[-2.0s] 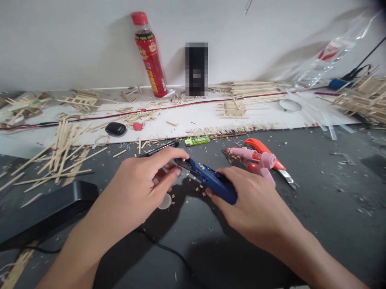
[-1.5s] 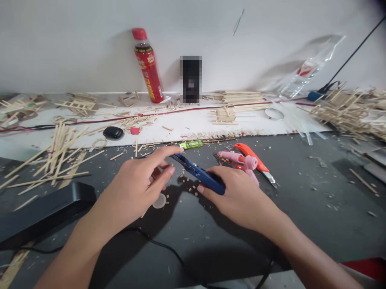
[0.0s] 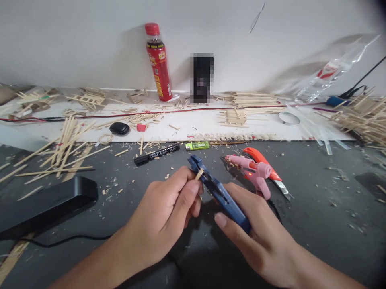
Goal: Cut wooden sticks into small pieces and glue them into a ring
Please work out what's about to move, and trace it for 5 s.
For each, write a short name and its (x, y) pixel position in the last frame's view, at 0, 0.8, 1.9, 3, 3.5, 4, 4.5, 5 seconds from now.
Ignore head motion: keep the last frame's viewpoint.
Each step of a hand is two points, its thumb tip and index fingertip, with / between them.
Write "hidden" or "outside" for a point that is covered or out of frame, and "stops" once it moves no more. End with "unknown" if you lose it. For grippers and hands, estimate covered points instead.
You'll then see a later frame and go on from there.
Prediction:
blue cutting shears: (222, 196) (219, 195) (215, 195) (221, 194) (218, 196) (215, 198) (212, 197) (220, 193)
thin wooden stick: (197, 178) (188, 176) hidden hidden (180, 193) (174, 207) (168, 206) hidden
left hand: (196, 181)/(196, 204) (190, 180)/(199, 167) (188, 183)/(197, 177) (189, 183)/(202, 155) (187, 177)/(195, 160) (190, 184)/(195, 182) (188, 182)/(192, 180) unknown
right hand: (212, 210)/(219, 208) (218, 205)/(230, 212) (222, 206)/(230, 211) (219, 204)/(221, 204) (216, 208)/(230, 215) (220, 206)/(228, 214) (213, 206)/(226, 215) (216, 205)/(230, 216)

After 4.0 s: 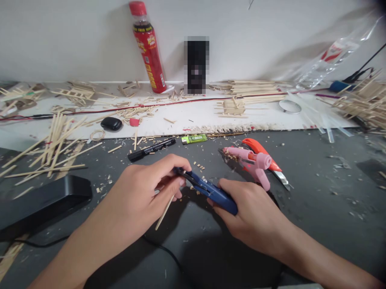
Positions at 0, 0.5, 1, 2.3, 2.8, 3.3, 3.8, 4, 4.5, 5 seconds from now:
blue cutting shears: (212, 192) (210, 191) (217, 187) (219, 184) (217, 183) (216, 184) (215, 183) (215, 183) (211, 186) (210, 191)
thin wooden stick: (168, 204) (163, 203) hidden (189, 172) (190, 169) (189, 170) (189, 169) (189, 170) (181, 189) (180, 197)

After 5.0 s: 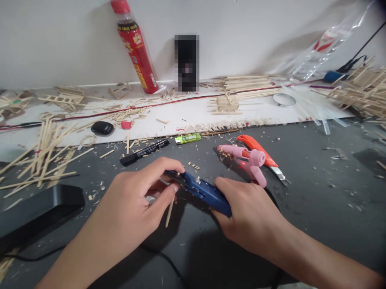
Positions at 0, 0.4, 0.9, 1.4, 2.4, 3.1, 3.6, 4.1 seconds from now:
thin wooden stick: (172, 202) (171, 207) (170, 202) (166, 207) (164, 204) (163, 202) (169, 190) hidden
left hand: (178, 184)/(183, 176) (175, 187)/(181, 177) (176, 183)/(181, 174) (175, 185)/(180, 173) (174, 180)/(179, 151) (171, 179)/(179, 172) (171, 183)/(179, 178) (174, 182)/(179, 178)
right hand: (218, 204)/(224, 206) (224, 207)/(227, 211) (219, 200)/(222, 207) (213, 206)/(217, 207) (216, 205)/(218, 198) (211, 208)/(224, 211) (211, 207)/(224, 212) (211, 200)/(221, 209)

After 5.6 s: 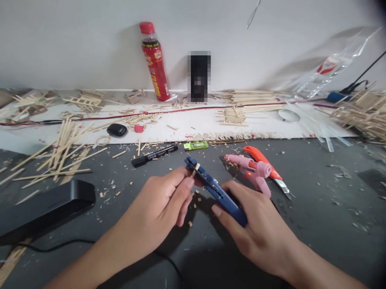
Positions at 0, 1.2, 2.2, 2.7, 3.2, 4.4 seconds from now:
blue cutting shears: (220, 193) (215, 191) (212, 201) (210, 203) (209, 204) (219, 197)
thin wooden stick: (192, 177) (192, 174) (180, 201) hidden hidden (176, 204)
left hand: (191, 178)/(185, 206) (193, 176)/(190, 203) (186, 184)/(194, 181) unknown

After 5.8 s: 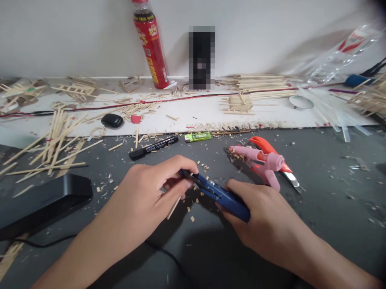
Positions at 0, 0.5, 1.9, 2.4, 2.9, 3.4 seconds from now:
blue cutting shears: (220, 195) (214, 192) (231, 183) (225, 188) stops
thin wooden stick: hidden (175, 199) (174, 190) (173, 191) (183, 176) (190, 171)
right hand: (229, 209)/(235, 212) (219, 202)/(230, 213) (230, 194)/(235, 217) (221, 203)/(230, 218) (222, 203)/(232, 210) (228, 204)/(228, 202)

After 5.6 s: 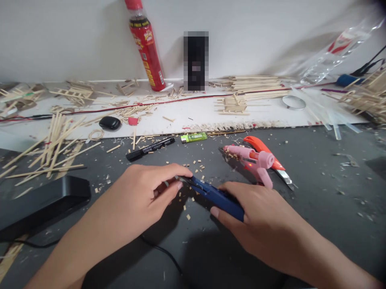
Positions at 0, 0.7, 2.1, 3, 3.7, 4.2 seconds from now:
blue cutting shears: (216, 197) (214, 189) (213, 190) (215, 190) stops
thin wooden stick: (177, 178) (185, 167) hidden hidden (181, 172) hidden
left hand: (180, 184)/(191, 178) (185, 169)/(188, 154) (187, 177)/(194, 171) (183, 177)/(189, 159) (184, 175)/(187, 170) unknown
right hand: (219, 206)/(222, 209) (213, 202)/(225, 209) (223, 200)/(229, 203) (219, 198)/(228, 204) (217, 203)/(229, 209) (221, 202)/(228, 207)

